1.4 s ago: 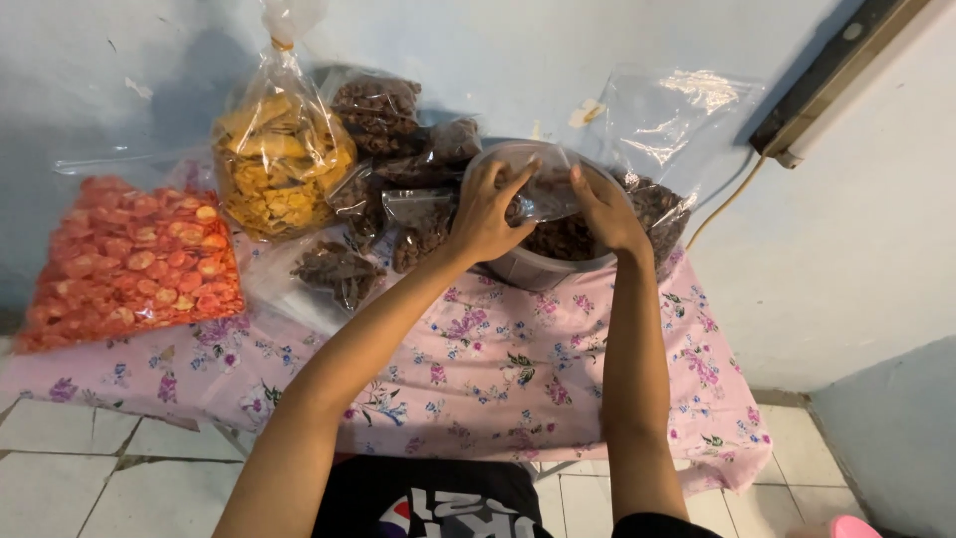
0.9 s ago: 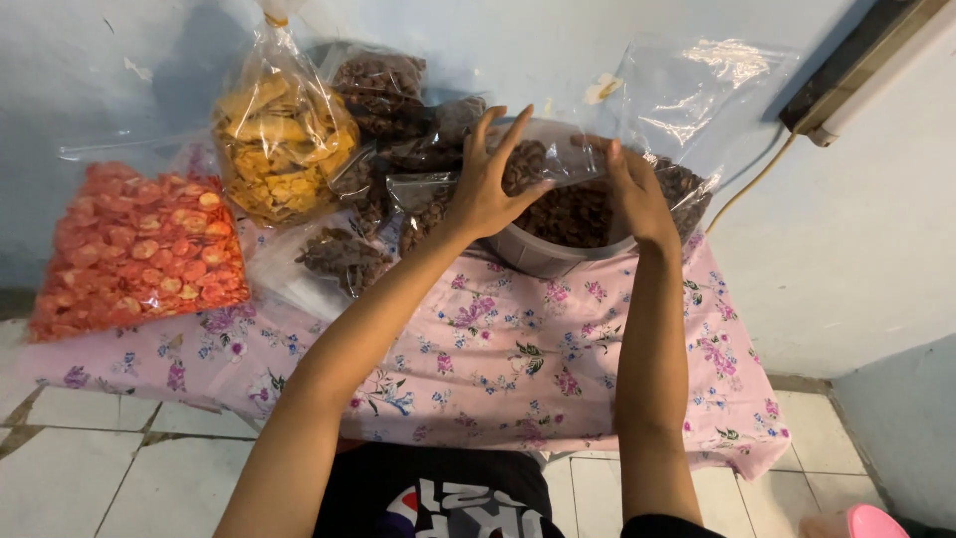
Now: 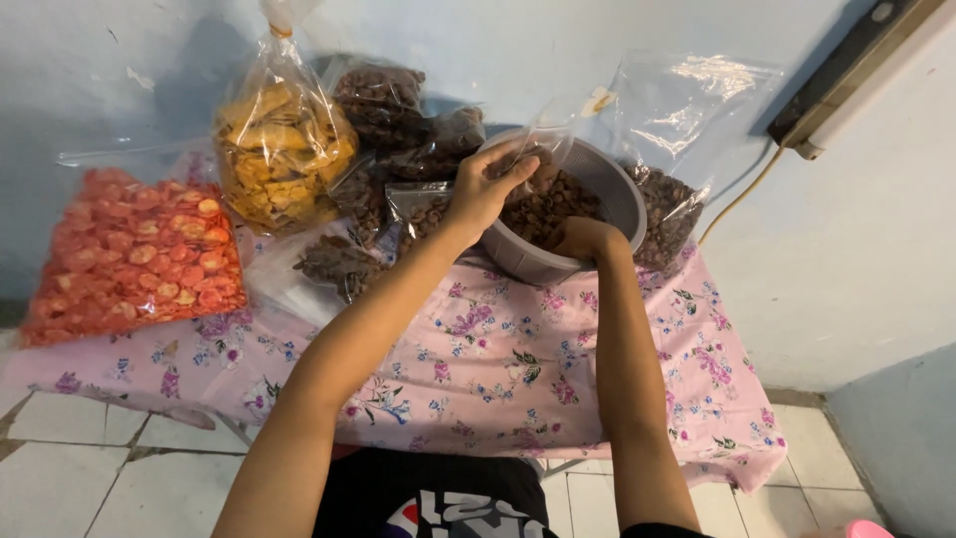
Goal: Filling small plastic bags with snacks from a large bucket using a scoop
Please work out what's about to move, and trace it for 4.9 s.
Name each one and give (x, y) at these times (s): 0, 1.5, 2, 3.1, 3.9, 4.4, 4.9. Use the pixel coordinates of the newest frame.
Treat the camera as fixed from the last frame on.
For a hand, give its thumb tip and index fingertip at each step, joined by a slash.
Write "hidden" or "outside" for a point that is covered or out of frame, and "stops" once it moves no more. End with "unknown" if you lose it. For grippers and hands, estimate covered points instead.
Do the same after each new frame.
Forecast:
small clear zip bag of brown snacks: (535, 158) (543, 169) (544, 182) (550, 188) (544, 181) stops
left hand: (528, 159)/(525, 140) (545, 216)/(541, 162) (532, 236)/(529, 167) (535, 211)/(518, 148) (523, 184)/(509, 146) (532, 168)/(506, 139) (525, 160)/(502, 145)
right hand: (549, 259)/(549, 255) (534, 255)/(536, 252) (540, 248)/(540, 235) (622, 150)/(633, 142) (617, 148)/(621, 137) (593, 168)/(604, 143) (583, 183)/(596, 155)

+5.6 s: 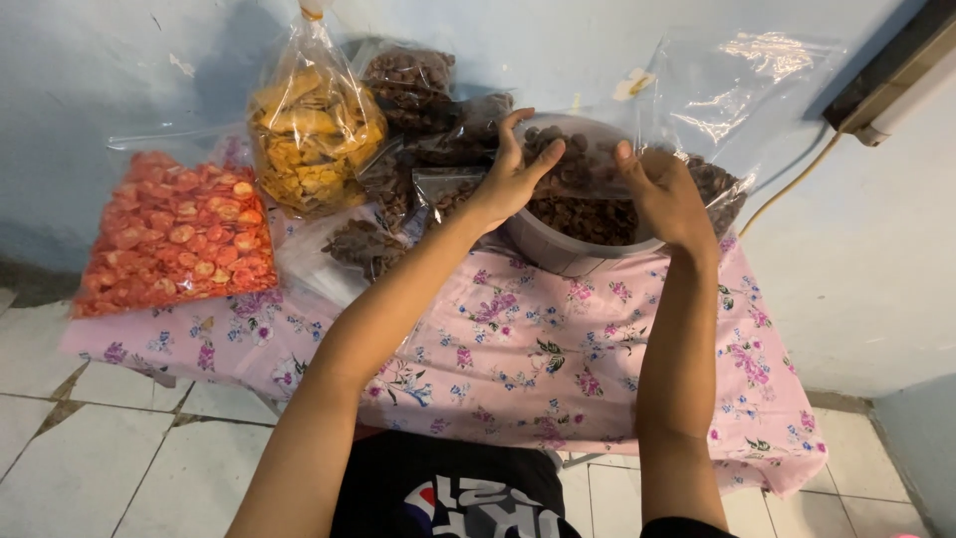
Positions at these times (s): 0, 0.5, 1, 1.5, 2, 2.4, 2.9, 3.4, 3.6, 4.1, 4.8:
left hand: (563, 139)/(535, 111) (557, 138)/(528, 103) (566, 155)/(512, 75) (579, 194)/(577, 110) (591, 190)/(580, 121) (573, 176)/(552, 124) (572, 185)/(547, 132) (571, 189)/(546, 134) (570, 190)/(546, 136) (576, 200)/(551, 139) (584, 221)/(566, 138)
right hand: (611, 145)/(623, 196) (604, 154)/(627, 181) (603, 164)/(610, 198) (622, 134)/(618, 167) (596, 170)/(574, 186) (655, 122)/(632, 141) (588, 238)/(574, 241) (591, 243)/(572, 239) (588, 241)/(571, 243) (583, 225)/(583, 221) (634, 150)/(640, 140)

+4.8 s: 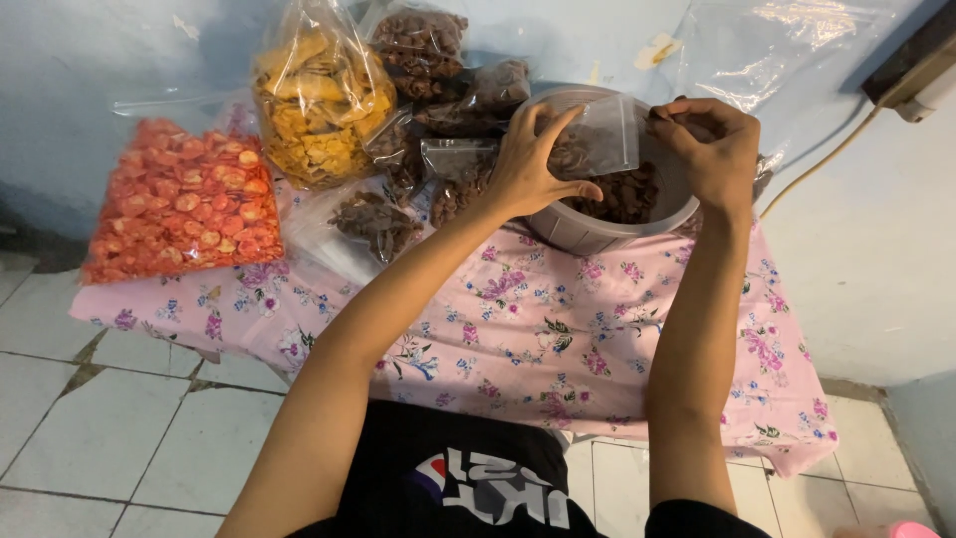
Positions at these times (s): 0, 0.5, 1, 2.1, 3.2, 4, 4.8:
left hand: (598, 198)/(583, 108) (598, 191)/(585, 112) (598, 191)/(585, 111) (603, 188)/(586, 110) stops
right hand: (656, 121)/(663, 110) (649, 126)/(651, 115) (638, 133)/(645, 122) (636, 150)/(640, 129) (638, 135)/(625, 122) (592, 182)/(601, 188) (571, 216)/(583, 215)

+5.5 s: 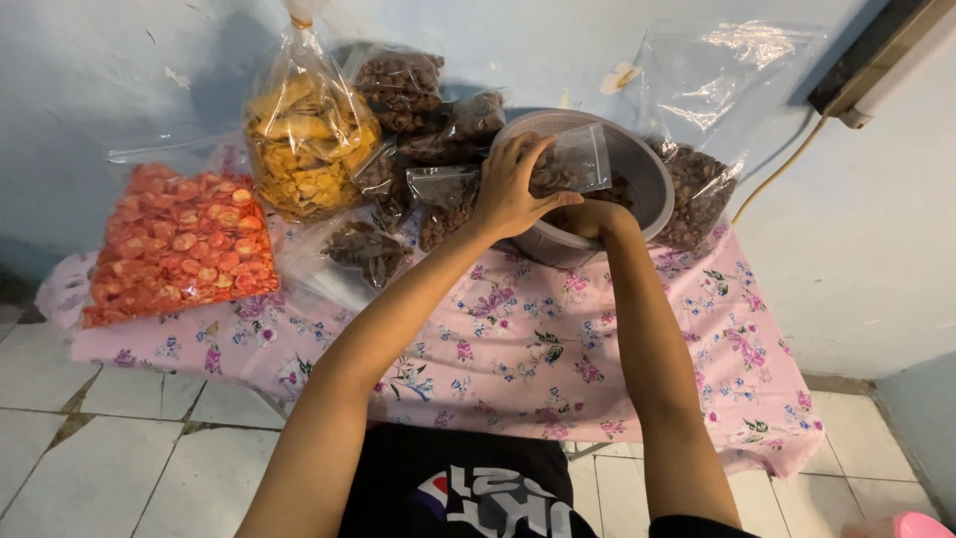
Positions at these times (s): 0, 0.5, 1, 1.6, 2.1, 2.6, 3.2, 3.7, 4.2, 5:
right hand: (555, 233)/(556, 232) (549, 227)/(556, 219) (548, 218)/(550, 215) (559, 193)/(554, 180) (563, 203)/(564, 188) (588, 169)/(592, 159) (606, 147)/(609, 145) (629, 149)/(622, 142) (608, 150)/(612, 146) (628, 148)/(629, 139)

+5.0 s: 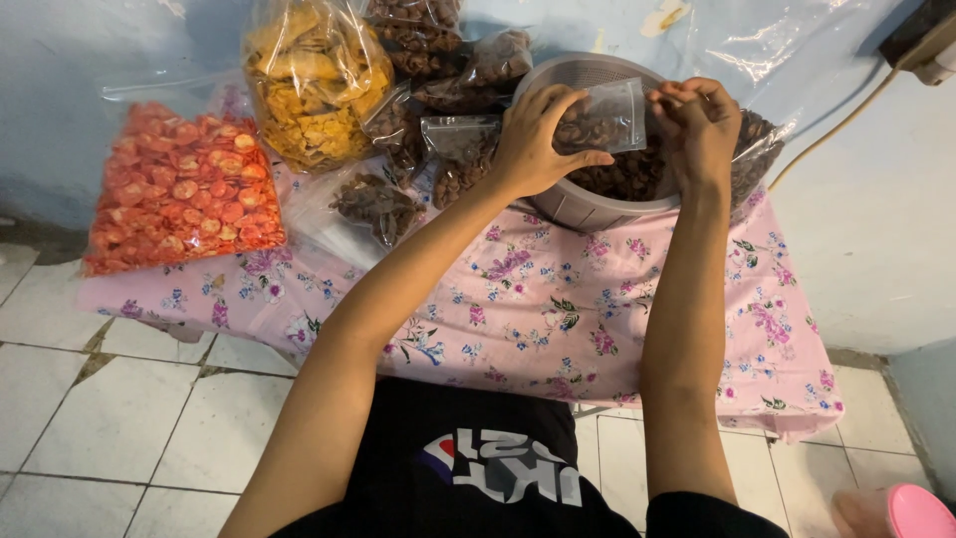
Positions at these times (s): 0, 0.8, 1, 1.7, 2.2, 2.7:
right hand: (677, 99)/(681, 90) (635, 129)/(636, 138) (597, 190)/(597, 167) (608, 201)/(588, 196) (607, 201)/(583, 198) (596, 186)/(591, 192)

